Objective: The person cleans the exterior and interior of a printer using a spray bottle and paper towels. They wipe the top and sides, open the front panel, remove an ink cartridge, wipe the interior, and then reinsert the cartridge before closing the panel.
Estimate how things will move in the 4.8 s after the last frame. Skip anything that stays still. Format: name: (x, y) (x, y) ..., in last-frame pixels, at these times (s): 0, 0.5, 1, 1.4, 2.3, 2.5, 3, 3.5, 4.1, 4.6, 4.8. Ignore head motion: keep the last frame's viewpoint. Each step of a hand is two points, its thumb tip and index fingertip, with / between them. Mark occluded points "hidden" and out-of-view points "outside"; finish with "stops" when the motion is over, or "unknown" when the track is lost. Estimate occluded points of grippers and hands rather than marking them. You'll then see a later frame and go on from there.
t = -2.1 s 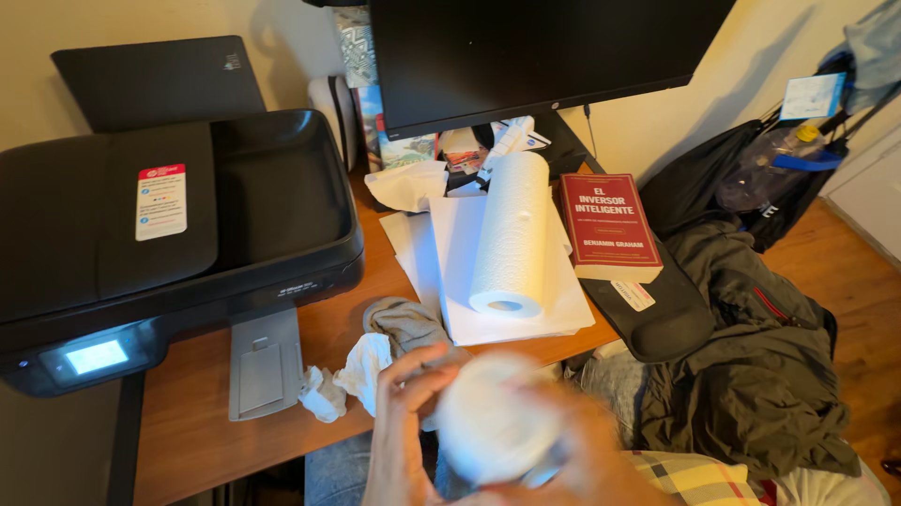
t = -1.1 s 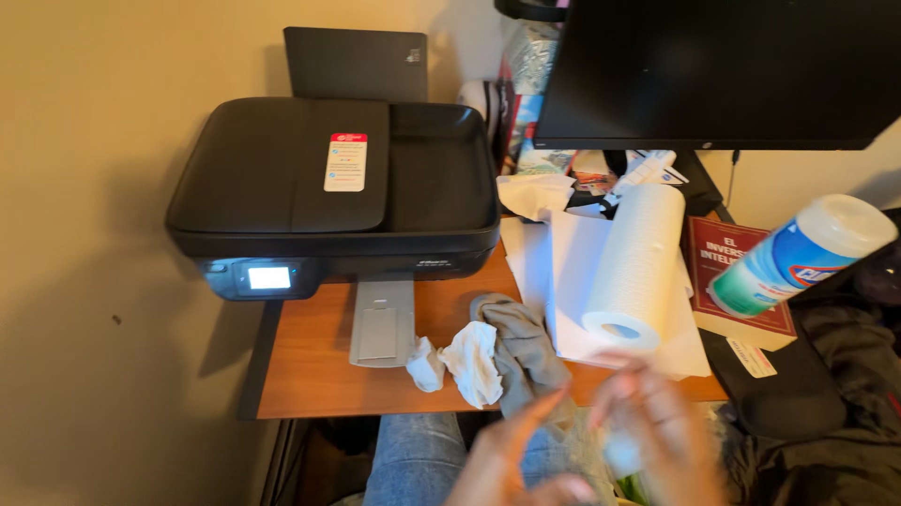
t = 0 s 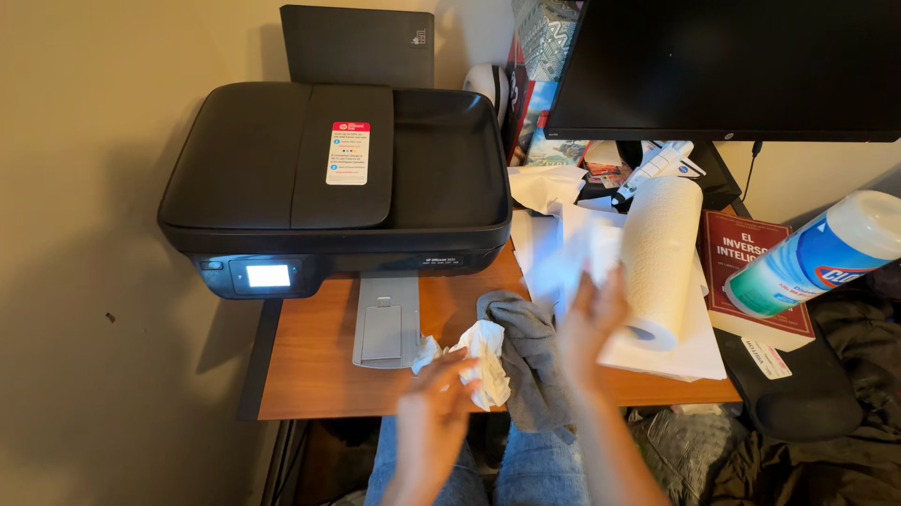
white cleaning wipe: (577, 263) (508, 255) (507, 254) (478, 282) (498, 251) (504, 172) (499, 140) (481, 202) (477, 128) (490, 142) (484, 111)
left hand: (472, 385)/(472, 361) (492, 402)/(480, 366) (452, 406)/(462, 380) (443, 396)/(443, 384) (486, 355)/(479, 330) (501, 300)/(500, 272) (515, 218)/(514, 175) (512, 221)/(518, 174) (503, 230)/(509, 180) (509, 220)/(514, 176) (513, 227)/(518, 180)
right hand: (578, 273)/(580, 268) (518, 272)/(500, 285) (507, 261)/(496, 253) (510, 271)/(487, 262) (518, 224)/(494, 234) (516, 173)/(488, 168) (495, 154)/(488, 140) (489, 209)/(477, 203) (486, 121)/(448, 141) (503, 152)/(492, 146) (504, 103)/(485, 115)

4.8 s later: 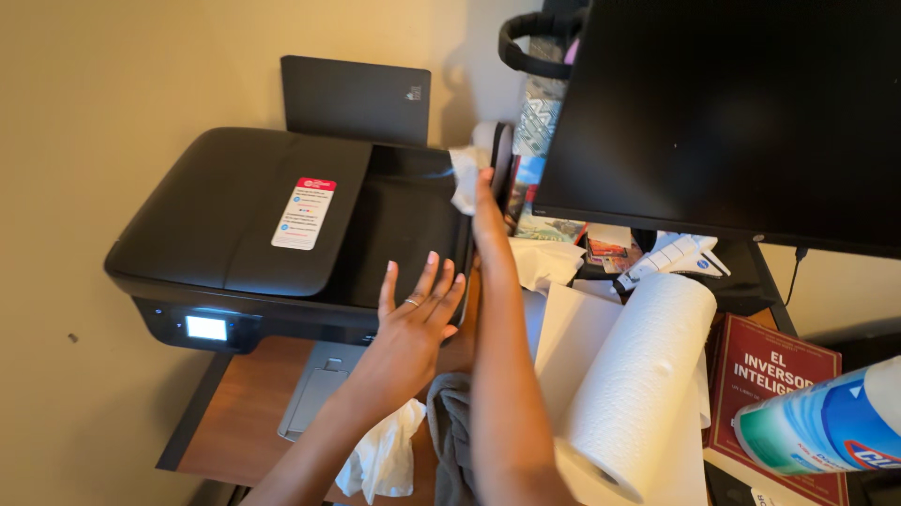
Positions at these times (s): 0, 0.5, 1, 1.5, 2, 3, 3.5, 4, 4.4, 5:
white cleaning wipe: (469, 174) (483, 277) (499, 230) (462, 344) (309, 319) (194, 306) (171, 265) (231, 205) (231, 207) (235, 251)
left hand: (449, 325)/(458, 275) (444, 332)/(451, 277) (437, 332)/(445, 280) (312, 374)/(311, 328) (150, 432)/(141, 388) (69, 413)/(80, 376) (118, 336)/(143, 309) (155, 299)/(205, 266) (180, 302)/(225, 269) (188, 311)/(238, 270)
right hand: (486, 171)/(474, 176) (490, 268)/(472, 259) (500, 229)/(475, 231) (419, 343)/(424, 340) (309, 360)/(288, 326) (209, 355)/(171, 308) (148, 251)/(191, 246) (209, 257)/(238, 237) (205, 255)/(224, 233) (195, 286)/(203, 262)

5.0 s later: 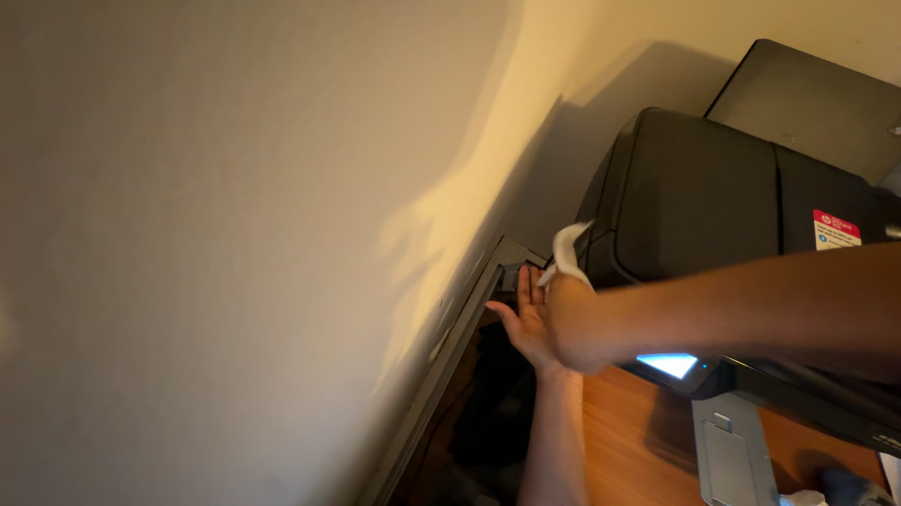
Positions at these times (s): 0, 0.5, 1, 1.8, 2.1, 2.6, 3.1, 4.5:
white cleaning wipe: (566, 253) (597, 160) (670, 106) outside outside outside outside outside
black printer front panel: (767, 402) (767, 402) (767, 402) (767, 402) (767, 402) (767, 402) (767, 402) (733, 413)
left hand: (486, 306)/(525, 265) (484, 309)/(525, 273) (482, 299)/(523, 265) (542, 433)/(545, 386) outside outside (609, 411)/(560, 360) (536, 289)/(539, 272)
right hand: (505, 279)/(506, 248) (555, 196)/(557, 166) (585, 173)/(584, 138) outside outside outside outside outside

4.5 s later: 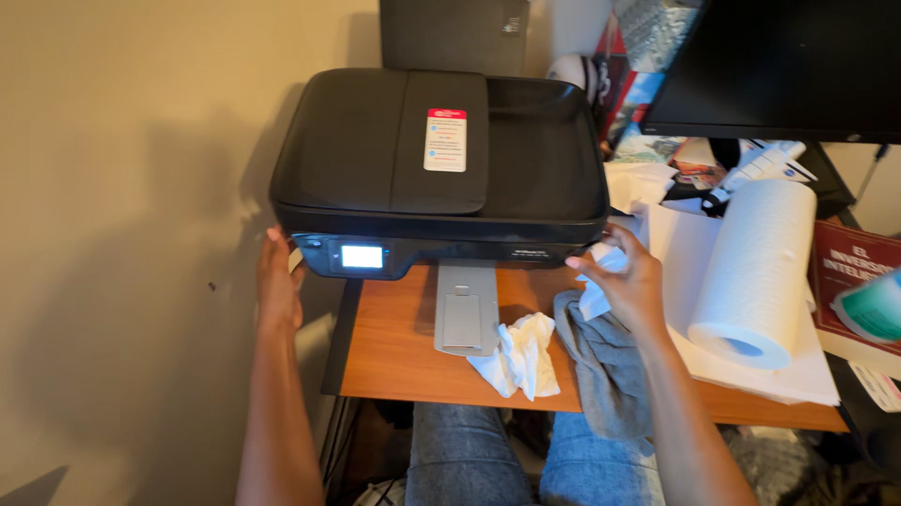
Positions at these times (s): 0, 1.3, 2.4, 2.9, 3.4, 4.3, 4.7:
white cleaning wipe: (601, 281) (590, 352) (595, 368) (499, 296) (485, 279) (471, 286) (469, 281)
black printer front panel: (453, 263) (444, 298) (447, 299) (442, 291) stops
left hand: (271, 233)/(291, 223) (263, 296)/(275, 283) (461, 313)/(446, 276) (413, 274)/(413, 263) (424, 258)/(413, 244) (431, 244)/(423, 235) (435, 248)/(426, 241)
right hand: (569, 263)/(592, 233) (558, 342)/(589, 288) (568, 337)/(581, 308) (505, 279)/(493, 262) (489, 262)/(480, 255) (478, 263)/(475, 266) (474, 268)/(470, 266)

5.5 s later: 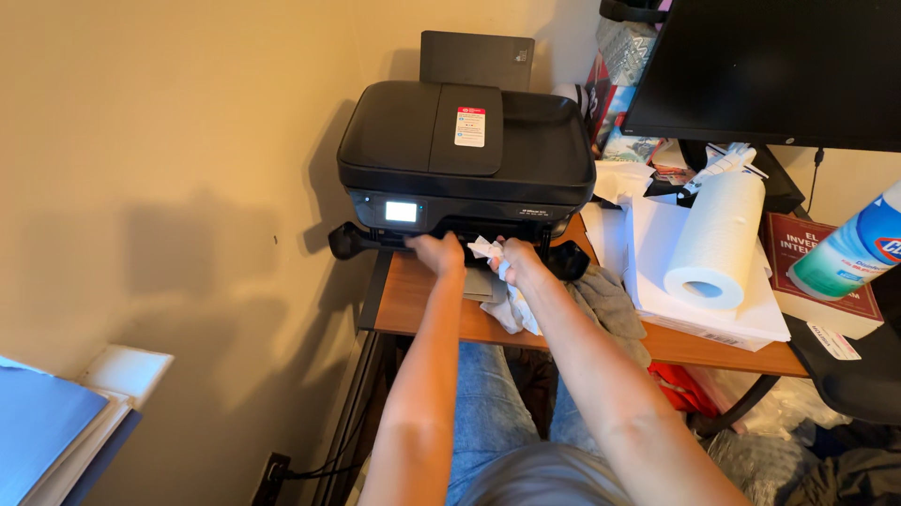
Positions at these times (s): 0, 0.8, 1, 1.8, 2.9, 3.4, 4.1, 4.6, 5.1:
white cleaning wipe: (491, 256) (467, 290) (435, 301) (450, 292) (448, 307) stops
left hand: (448, 235)/(412, 237) (447, 253)/(441, 237) (448, 256)/(440, 238) (450, 258)/(442, 241) (445, 254)/(438, 237) stops
right hand: (504, 241)/(496, 240) (473, 262)/(471, 266) (444, 305)/(441, 289) (455, 330)/(444, 310) (489, 213)/(483, 206) (486, 213)/(484, 208) (475, 190)/(470, 185) (470, 182)/(465, 179) (465, 176)/(461, 174)

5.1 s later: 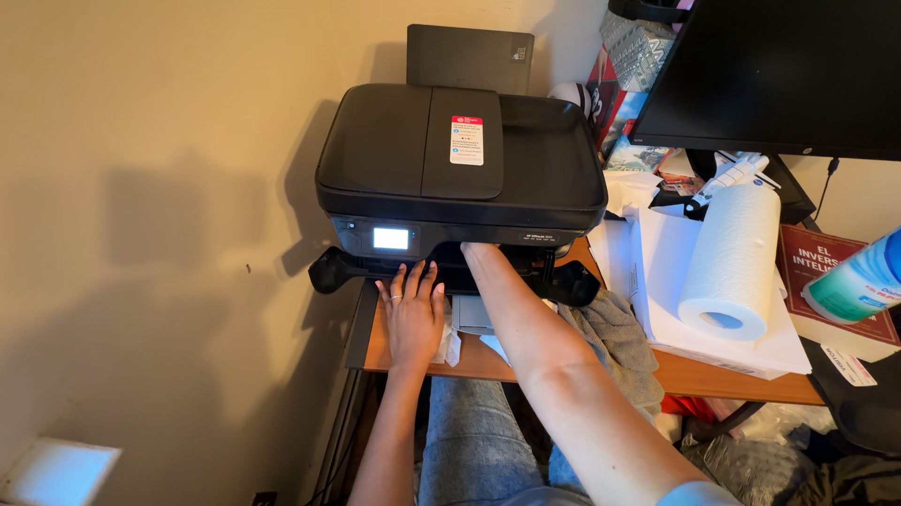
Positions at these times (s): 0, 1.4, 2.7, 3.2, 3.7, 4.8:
black ink cartridge: hidden (521, 274) (596, 233) (601, 233) (610, 242) (610, 242)
right hand: (464, 187)/(460, 184) (536, 277)/(523, 292) (606, 238)/(600, 239) (607, 242)/(609, 243) (577, 303)/(582, 312) (448, 205)/(450, 200)

